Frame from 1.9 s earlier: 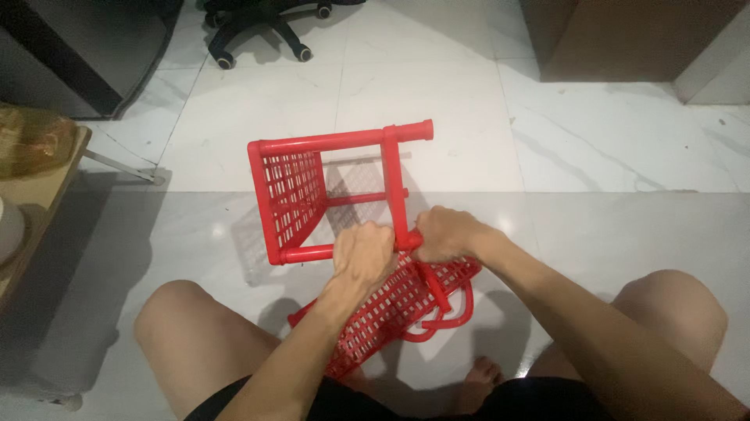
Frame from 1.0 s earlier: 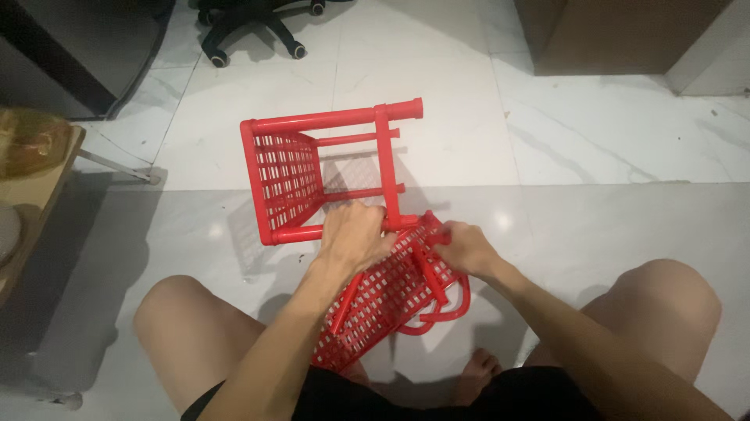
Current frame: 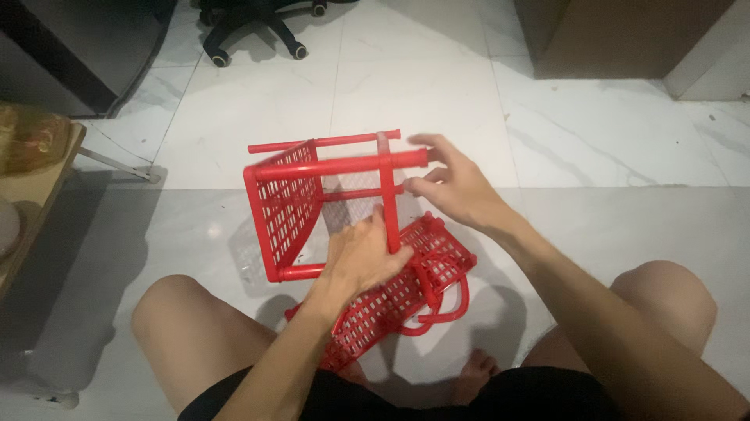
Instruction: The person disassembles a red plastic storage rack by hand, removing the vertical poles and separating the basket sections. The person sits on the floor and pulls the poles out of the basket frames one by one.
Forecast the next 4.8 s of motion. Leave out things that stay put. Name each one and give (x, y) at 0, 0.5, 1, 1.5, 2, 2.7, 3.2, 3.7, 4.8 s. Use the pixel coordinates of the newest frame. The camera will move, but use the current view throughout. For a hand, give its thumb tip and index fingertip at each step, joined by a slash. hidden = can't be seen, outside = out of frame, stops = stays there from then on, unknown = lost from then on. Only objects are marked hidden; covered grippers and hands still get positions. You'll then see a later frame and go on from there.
red plastic storage rack: (332, 203) (333, 209) (339, 217) stops
red plastic pole end cap: (416, 158) (416, 179) (419, 205) (412, 224) (413, 224) (417, 222) stops
left hand: (405, 251)/(375, 215) (391, 230)/(370, 220) (371, 215)/(368, 205) (370, 235)/(359, 233) (369, 238)/(362, 234) (367, 230)/(361, 229) (373, 240)/(366, 238) (370, 241)/(364, 238) (371, 234)/(364, 236)
right hand: (412, 186)/(412, 142) (408, 191)/(405, 181) (420, 216)/(416, 208) (408, 238)/(423, 229) (408, 242)/(420, 239) (410, 237)/(417, 216) (414, 252)/(426, 256) (415, 244)/(422, 230) (415, 242)/(427, 240)

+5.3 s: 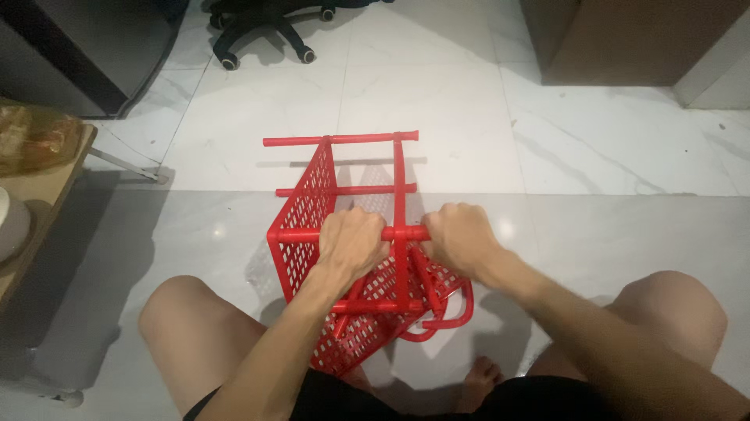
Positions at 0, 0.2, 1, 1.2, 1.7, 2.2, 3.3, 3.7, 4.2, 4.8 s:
left hand: (371, 238)/(368, 243) (374, 238)/(369, 245) (378, 244)/(369, 246) (379, 244)/(371, 244) (379, 241)/(371, 241) (377, 242)/(372, 242) (381, 245)/(373, 246) (381, 241)/(373, 244) stops
right hand: (423, 243)/(439, 236) (423, 244)/(433, 232) (427, 246)/(432, 234) (421, 254)/(418, 237) (423, 245)/(432, 239) (415, 254)/(430, 251) (421, 255)/(428, 257) (420, 253)/(423, 234) (423, 251)/(425, 248) (425, 247)/(428, 232)

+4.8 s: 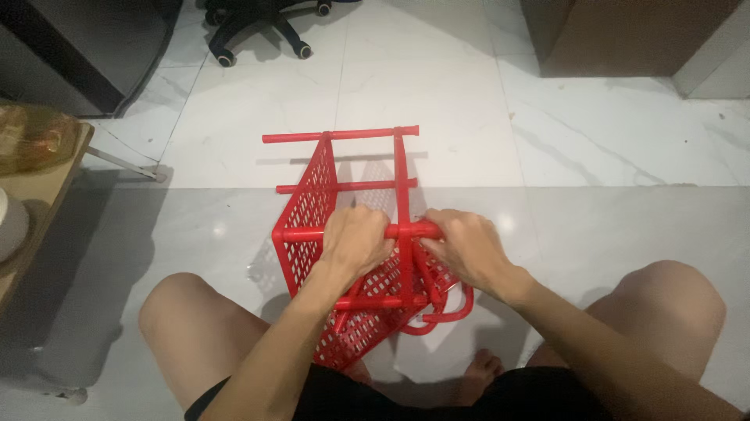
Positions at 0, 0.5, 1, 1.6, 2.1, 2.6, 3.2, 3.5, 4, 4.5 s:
red plastic storage rack: (354, 219) (358, 215) (360, 214) (366, 212) (365, 208) (362, 209) (366, 209) (365, 205) (359, 200) (359, 185)
red plastic pole end cap: (435, 229) (462, 240) hidden hidden hidden hidden hidden hidden hidden hidden
left hand: (385, 233)/(373, 240) (405, 236)/(399, 213) (413, 231)/(408, 208) (422, 224)/(413, 210) (428, 215)/(419, 205) (425, 212)/(415, 198) (419, 217)/(412, 190) (429, 270)/(417, 238) (419, 258)/(410, 241) (420, 238)/(417, 217)
right hand: (425, 242)/(428, 226) (453, 242)/(463, 238) (446, 220)/(438, 218) (420, 232)/(427, 196) (425, 222)/(435, 194) (425, 218)/(433, 190) (435, 210)/(442, 185) (425, 192)/(437, 166) (432, 180)/(447, 155) (424, 212)/(426, 208)

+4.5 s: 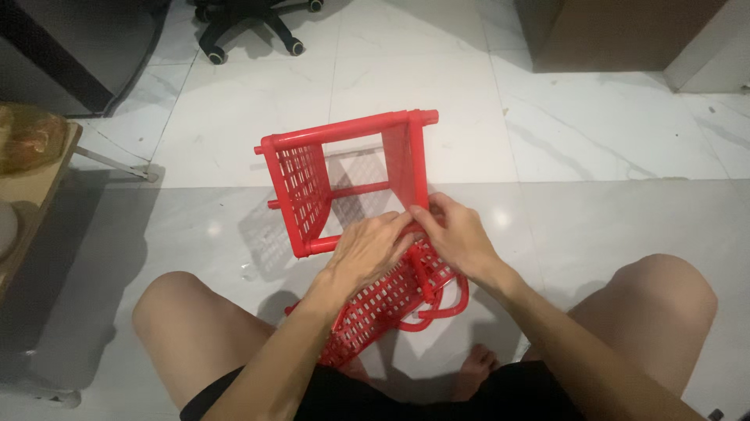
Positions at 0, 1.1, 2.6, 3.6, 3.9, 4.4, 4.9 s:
red plastic storage rack: (352, 184) (351, 173) (356, 230) (353, 217) (350, 217) (329, 150) (342, 145)
left hand: (414, 236)/(411, 215) (424, 227)/(411, 213) (398, 240)/(370, 266) (311, 221)/(290, 224) (316, 229)/(317, 232) (305, 174)/(284, 177) (309, 205)/(293, 191)
right hand: (417, 210)/(420, 205) (423, 199)/(429, 201) (408, 224)/(403, 229) (429, 239)/(425, 237) (436, 231)/(433, 228) (462, 202)/(450, 188) (455, 175)/(474, 144)

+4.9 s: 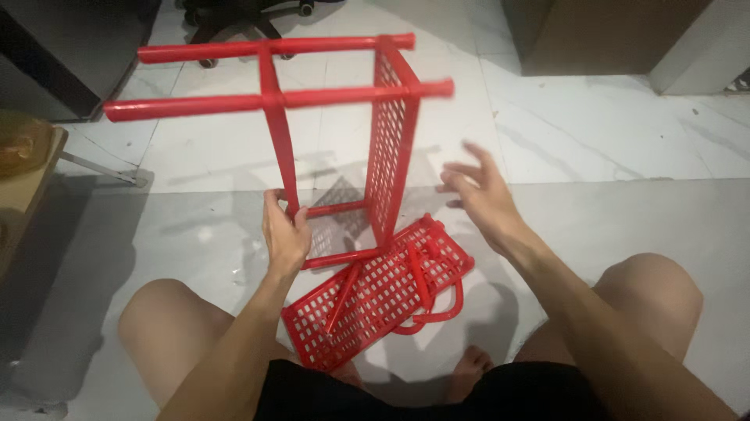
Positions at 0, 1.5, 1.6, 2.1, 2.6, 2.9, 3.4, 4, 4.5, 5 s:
red plastic storage rack: (334, 146) (332, 145) (328, 145) (319, 159) (324, 166) (325, 164) stops
red plastic pole end cap: (439, 89) (440, 150) (440, 145) (428, 169) (424, 202) stops
left hand: (301, 207)/(285, 193) (308, 209)/(276, 196) (314, 209)/(270, 200) (382, 182)/(376, 153) (386, 216)/(374, 203) (377, 214)/(374, 207) (373, 205)/(370, 202) (379, 213)/(372, 203) (380, 217)/(372, 206) (380, 221)/(374, 208)
right hand: (447, 175)/(466, 145) (414, 141)/(404, 150) (416, 136)/(405, 145) (403, 180)/(396, 174) (422, 223)/(442, 214) (418, 216)/(432, 218) (422, 209)/(423, 198) (423, 205)/(429, 199) (424, 206)/(430, 199) (421, 207)/(436, 197)

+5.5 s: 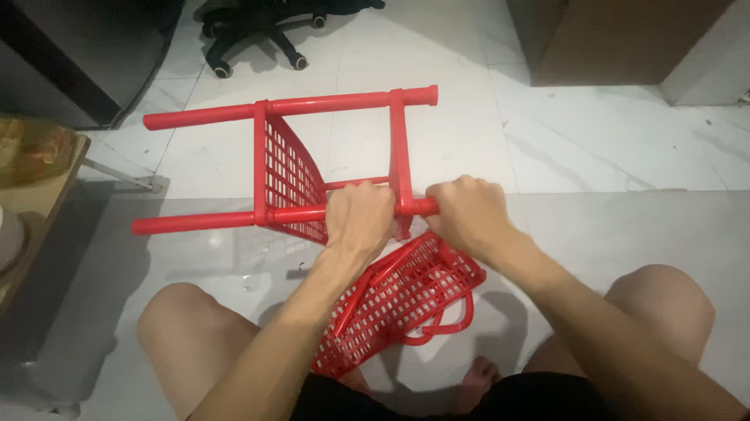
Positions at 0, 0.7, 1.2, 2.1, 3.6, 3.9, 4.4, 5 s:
red plastic storage rack: (335, 167) (334, 168) (333, 170) (328, 164) (335, 221) (336, 225) stops
red plastic pole end cap: (432, 206) (432, 206) (435, 207) (460, 218) hidden hidden hidden hidden
red plastic pole end cap: (425, 95) (425, 95) (425, 95) (425, 95) (436, 184) (433, 197) (427, 213) (420, 224)
left hand: (394, 229)/(381, 215) (399, 232)/(382, 213) (395, 232)/(383, 217) (372, 221)/(374, 197) (408, 285)/(385, 268) (404, 292)/(383, 274) (404, 254)/(389, 217) (392, 260)/(386, 225)
right hand: (430, 210)/(437, 208) (436, 211)/(440, 209) (429, 228)/(436, 216) (446, 227)/(454, 216) (423, 200)/(420, 190) (421, 209)/(425, 205) (417, 226)/(416, 221) (411, 229)/(430, 219)

